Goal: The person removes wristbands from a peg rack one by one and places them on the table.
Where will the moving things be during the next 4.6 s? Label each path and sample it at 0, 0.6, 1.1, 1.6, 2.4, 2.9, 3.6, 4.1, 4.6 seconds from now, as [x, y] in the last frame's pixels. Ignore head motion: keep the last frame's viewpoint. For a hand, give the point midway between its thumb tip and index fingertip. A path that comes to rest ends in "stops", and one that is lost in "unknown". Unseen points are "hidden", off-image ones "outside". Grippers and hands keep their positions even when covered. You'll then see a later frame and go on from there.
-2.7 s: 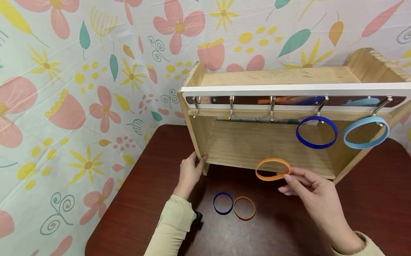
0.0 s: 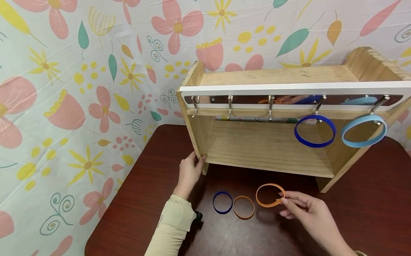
orange wristband: [270, 195] [269, 201] [266, 207] [266, 211] stops
right hand: [289, 197] [287, 201] [282, 207] [281, 210] [282, 214] [284, 212] [291, 195] [298, 186] [305, 175]

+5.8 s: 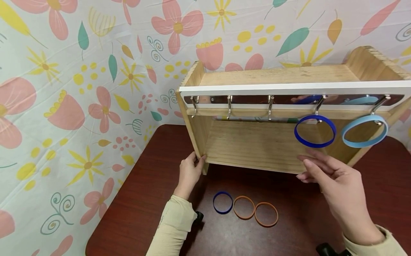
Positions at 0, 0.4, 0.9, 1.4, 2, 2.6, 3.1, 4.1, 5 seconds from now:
dark blue wristband: [315, 131] [315, 131] [315, 131] [317, 133] [320, 134] [313, 143] [313, 151] [311, 162] [306, 172]
right hand: [312, 157] [318, 152] [323, 150] [326, 149] [333, 148] [329, 155] [330, 162] [330, 174] [326, 184]

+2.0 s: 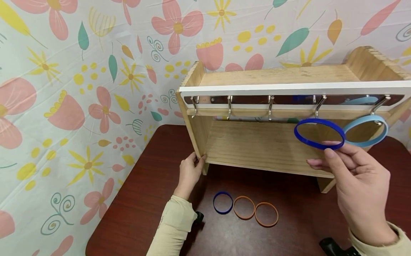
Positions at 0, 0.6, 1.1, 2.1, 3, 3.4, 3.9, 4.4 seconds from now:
dark blue wristband: [320, 134] [313, 143] [313, 151] [311, 162] [306, 172] [303, 177] [300, 181] [298, 186]
right hand: [333, 148] [329, 156] [330, 162] [330, 174] [326, 184] [323, 188] [320, 192] [317, 195]

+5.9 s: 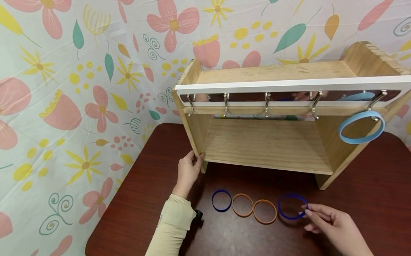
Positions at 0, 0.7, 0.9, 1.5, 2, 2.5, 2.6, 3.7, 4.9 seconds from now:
dark blue wristband: [293, 207] [291, 217] stops
right hand: [313, 210] [311, 219] [311, 220] [311, 218] [314, 209] [319, 193] [321, 190] [343, 160] [357, 144]

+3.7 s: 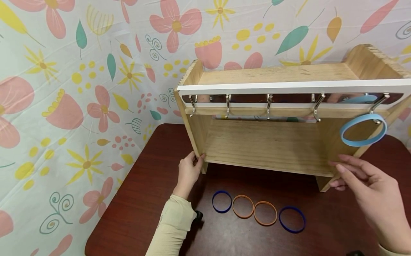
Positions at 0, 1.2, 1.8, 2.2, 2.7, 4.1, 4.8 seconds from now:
light blue wristband: [363, 130] [363, 131] [365, 136] [368, 139] [351, 156] [338, 184] [337, 194]
right hand: [344, 162] [359, 147] [364, 148] [369, 151] [362, 163] [353, 195] [352, 199]

